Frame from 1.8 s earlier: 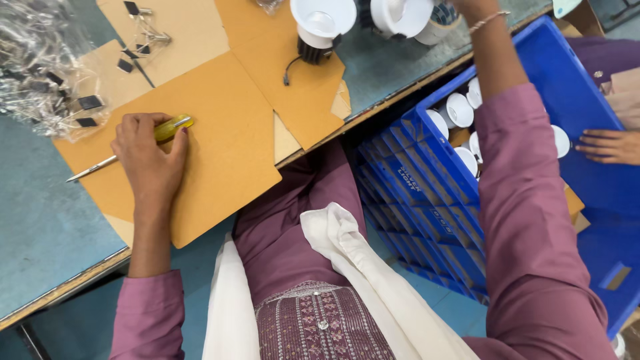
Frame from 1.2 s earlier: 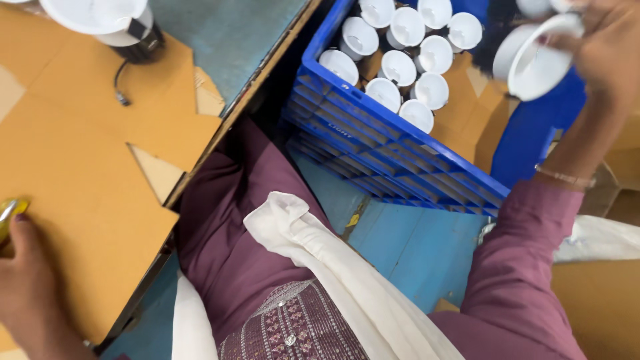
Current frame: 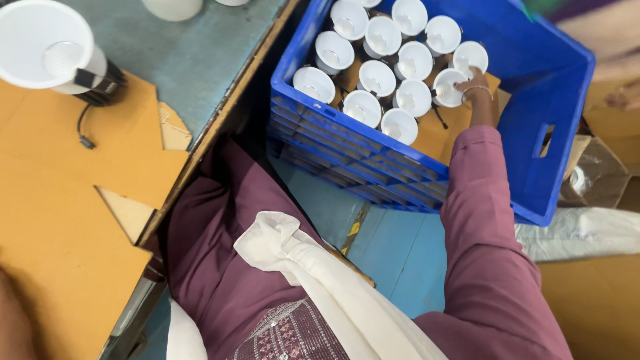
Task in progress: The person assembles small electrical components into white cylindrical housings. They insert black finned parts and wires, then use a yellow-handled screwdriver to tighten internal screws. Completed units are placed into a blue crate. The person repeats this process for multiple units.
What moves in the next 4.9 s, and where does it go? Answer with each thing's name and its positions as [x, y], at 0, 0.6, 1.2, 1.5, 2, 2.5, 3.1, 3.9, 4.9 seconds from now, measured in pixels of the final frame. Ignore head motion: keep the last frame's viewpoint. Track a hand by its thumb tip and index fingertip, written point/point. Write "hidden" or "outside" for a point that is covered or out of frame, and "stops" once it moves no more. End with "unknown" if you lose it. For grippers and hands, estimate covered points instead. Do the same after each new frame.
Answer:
yellow-handled screwdriver: hidden outside outside [0, 302] [21, 274] outside outside [95, 103] [128, 64]
white downlight with black fins: [58, 52] [58, 52] [246, 69] [534, 52] [461, 123] [450, 113] hidden hidden [416, 140]
white downlight with black fins: hidden hidden hidden hidden hidden hidden hidden outside [3, 273]
right hand: [446, 85]/[466, 59] [224, 108]/[184, 40] [275, 98]/[279, 70] [503, 95]/[528, 79] [468, 143]/[470, 136] [446, 138]/[442, 136] [258, 147]/[242, 135] [130, 121]/[114, 112] outside

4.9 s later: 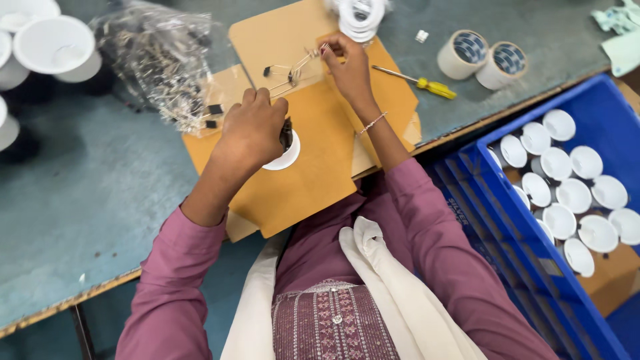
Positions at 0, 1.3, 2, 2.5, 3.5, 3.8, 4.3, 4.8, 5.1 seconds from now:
white downlight with black fins: [278, 143] [266, 129] [266, 129] [266, 129] [275, 139] [277, 140] stops
wire spring clip with black tab: [318, 52] [332, 168] [316, 174] [334, 155] [289, 157] [283, 161] [292, 164] [285, 165] [292, 161]
left hand: [271, 138]/[278, 114] [327, 166]/[325, 159] [307, 166]/[309, 164] [285, 131]/[226, 84] [269, 151]/[268, 128] [275, 141]/[275, 128] [278, 146]/[277, 138] [287, 145]/[281, 135] [287, 144]/[282, 132]
right hand: [325, 49]/[321, 46] [338, 171]/[338, 158] [322, 173]/[317, 170] [329, 165]/[324, 153] [295, 161]/[286, 169] [286, 165]/[277, 174] [293, 167]/[286, 173] [286, 167]/[274, 174] [294, 164]/[287, 170]

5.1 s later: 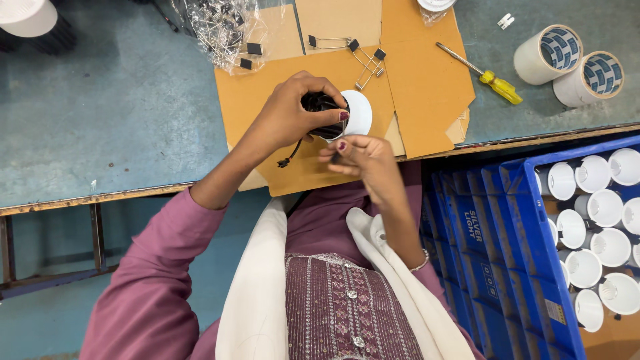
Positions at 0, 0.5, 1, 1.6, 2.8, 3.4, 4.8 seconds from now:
yellow-handled screwdriver: [481, 74] [481, 74] [481, 74] [481, 74] [481, 74] [481, 74] [541, 82]
wire spring clip with black tab: [340, 138] [350, 129] [345, 114] [346, 115] [356, 113] [360, 124] hidden
left hand: [343, 117]/[341, 105] [339, 113]/[341, 102] [331, 110]/[336, 96] [334, 112]/[340, 100] [338, 124]/[350, 111] [347, 122]/[342, 75] [574, 51]/[571, 30]
right hand: [342, 142]/[331, 146] [351, 132]/[353, 116] [346, 122]/[340, 87] [350, 122]/[339, 90] [361, 121]/[348, 102] [356, 131]/[362, 103] [335, 129]/[344, 130]

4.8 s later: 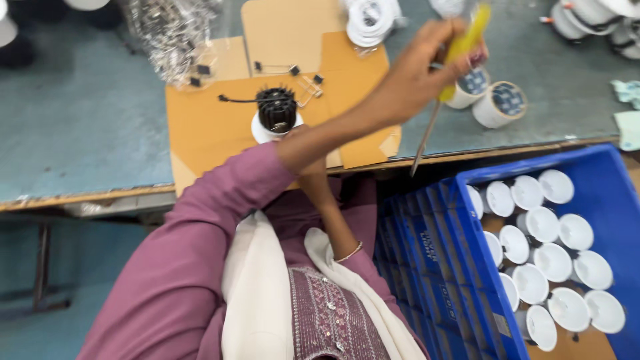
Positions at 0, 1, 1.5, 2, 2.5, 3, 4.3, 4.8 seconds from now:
yellow-handled screwdriver: [448, 88] [270, 53] [283, 56] [297, 59] [299, 50] [301, 43] [184, 121] [179, 115]
white downlight with black fins: [277, 114] [276, 119] [259, 119] [268, 116] [266, 117] [266, 117] [272, 95] [272, 95]
wire spring clip with black tab: hidden [259, 135] [254, 141] [256, 129] [254, 129] [260, 129] [286, 110] [286, 110]
wire spring clip with black tab: [310, 90] hidden hidden hidden hidden hidden [321, 73] [361, 75]
wire spring clip with black tab: [306, 81] [306, 81] [306, 81] [306, 81] [306, 81] [306, 81] [306, 81] [345, 59]
left hand: [466, 60]/[465, 44] [255, 15]/[273, 59] [296, 50]/[298, 85] [303, 28]/[307, 69] [296, 13]/[306, 54] [289, 5]/[302, 49] [239, 115]/[221, 106] [224, 117]/[218, 106]
right hand: [282, 138]/[292, 139] [281, 132]/[289, 140] [281, 136]/[287, 139] [286, 130]/[288, 134] [291, 123]/[290, 136] [291, 119]/[294, 135] [338, 91]/[317, 68] [370, 75]/[366, 71]

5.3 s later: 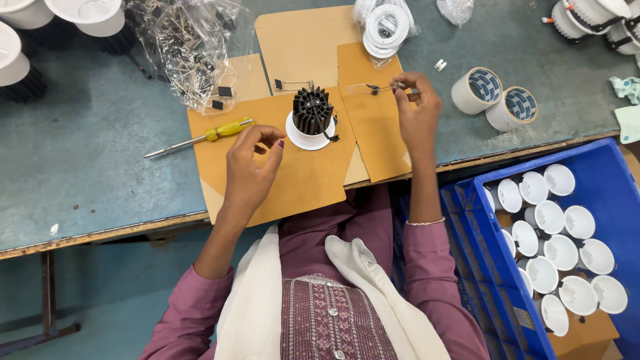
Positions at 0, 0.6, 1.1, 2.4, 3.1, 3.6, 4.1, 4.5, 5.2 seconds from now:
white downlight with black fins: [311, 118] [311, 118] [311, 118] [312, 126] [313, 125] [333, 111] [300, 139] [306, 142] [308, 142]
wire spring clip with black tab: [402, 88] [341, 161] [344, 174] [351, 194] [339, 194] [356, 182] [312, 157] [314, 161] [319, 159]
wire spring clip with black tab: [368, 89] [344, 80] stops
left hand: [280, 143]/[279, 135] [333, 168]/[332, 155] [334, 163]/[338, 161] [334, 144]/[371, 80] [306, 131]/[349, 132] [327, 129]/[324, 87] [302, 160]/[300, 121] [304, 144]/[312, 129] [308, 146]/[311, 135]
right hand: [397, 90]/[399, 78] [349, 161]/[344, 149] [355, 166]/[351, 164] [353, 199]/[343, 194] [343, 201]/[333, 198] [357, 191]/[346, 190] [318, 160]/[311, 169] [317, 164]/[310, 173] [320, 166]/[316, 169]

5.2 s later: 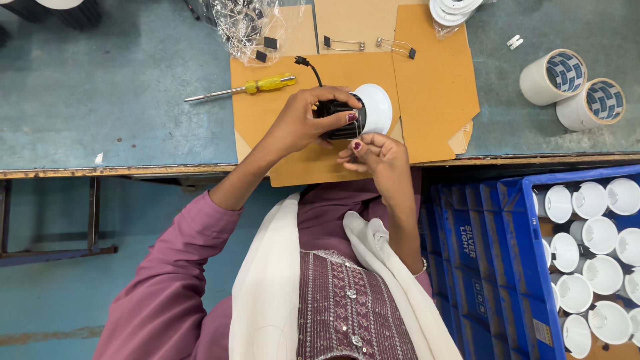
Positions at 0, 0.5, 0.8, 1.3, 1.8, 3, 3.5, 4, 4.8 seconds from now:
yellow-handled screwdriver: [242, 90] [242, 90] [242, 90] [242, 90] [242, 90] [242, 90] [241, 81] [338, 65] hidden
white downlight with black fins: [354, 114] [356, 118] [356, 121] [360, 117] [361, 119] [358, 120] [356, 122] [353, 123] [334, 122]
wire spring clip with black tab: [358, 135] [362, 128] [363, 127] [365, 122] [363, 122] [369, 125] [363, 144] [357, 144] hidden
left hand: [350, 119]/[355, 107] [354, 124]/[358, 111] [352, 126]/[359, 112] [357, 121]/[364, 109] [358, 118]/[365, 109] [353, 105]/[371, 58] [285, 75]/[281, 58] [317, 19]/[338, 74] [421, 82]/[397, 114]
right hand: [358, 142]/[353, 145] [364, 135]/[363, 96] [368, 134]/[363, 101] [371, 127]/[368, 103] [368, 131]/[369, 105] [369, 135]/[379, 122] [355, 145]/[362, 150] [351, 145]/[358, 151] [354, 150]/[358, 139]

